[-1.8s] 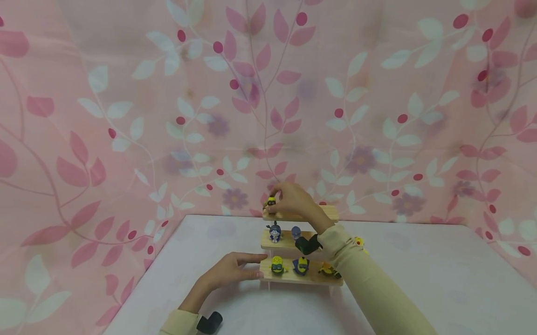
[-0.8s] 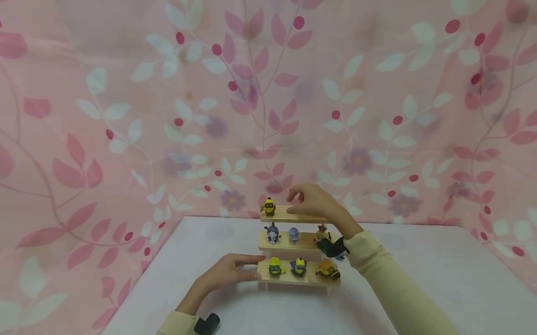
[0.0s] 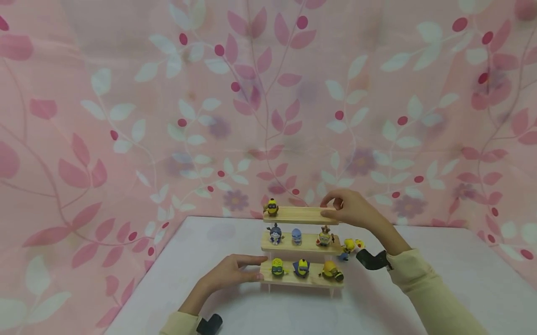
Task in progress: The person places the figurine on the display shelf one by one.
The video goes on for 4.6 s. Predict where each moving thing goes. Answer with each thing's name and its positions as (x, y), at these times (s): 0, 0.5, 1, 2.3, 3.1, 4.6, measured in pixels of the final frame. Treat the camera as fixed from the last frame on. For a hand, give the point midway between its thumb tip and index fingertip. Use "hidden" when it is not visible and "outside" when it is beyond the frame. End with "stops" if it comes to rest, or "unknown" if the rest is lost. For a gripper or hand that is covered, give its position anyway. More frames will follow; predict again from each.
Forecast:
yellow Pikachu figurine with white hat: (353, 246) (353, 246) (353, 246) (353, 246) (354, 246) (360, 234)
right hand: (320, 212) (333, 216) (343, 222) (363, 245) (357, 251) (362, 237)

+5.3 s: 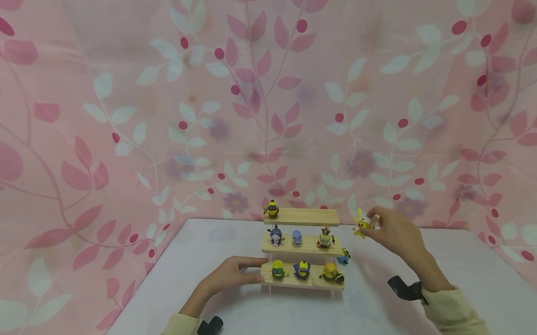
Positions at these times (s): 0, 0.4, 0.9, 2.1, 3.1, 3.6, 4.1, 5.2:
yellow Pikachu figurine with white hat: (362, 224) (357, 215) (347, 204) (307, 198) (294, 206) stops
right hand: (364, 227) (359, 217) (348, 209) (307, 202) (293, 209) (292, 209) (298, 202) (333, 218)

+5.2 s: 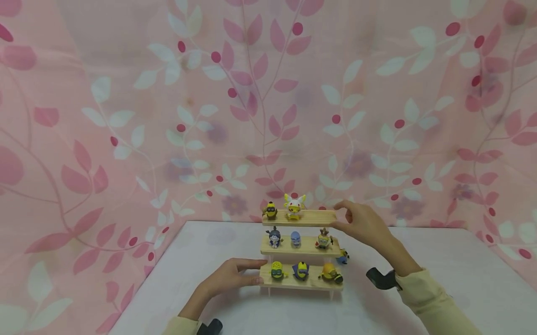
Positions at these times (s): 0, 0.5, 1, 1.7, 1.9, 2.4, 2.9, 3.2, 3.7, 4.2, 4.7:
yellow minion figurine in blue overalls: (343, 259) (343, 259) (343, 259) (343, 259) (343, 259) (337, 262) (337, 261) (337, 262) (345, 256) (350, 244) (351, 227)
right hand: (331, 219) (339, 229) (345, 240) (342, 252) (340, 258) (335, 266) (332, 261) (336, 266) (345, 261) (350, 249) (350, 229)

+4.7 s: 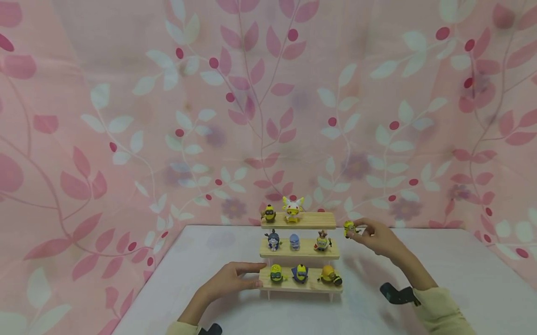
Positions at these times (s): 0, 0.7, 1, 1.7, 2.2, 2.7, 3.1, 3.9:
yellow minion figurine in blue overalls: (349, 229) (338, 210) (328, 209) (316, 210) stops
right hand: (349, 231) (338, 212) (329, 210) (316, 209) (315, 211) (318, 214) (316, 214) (322, 217)

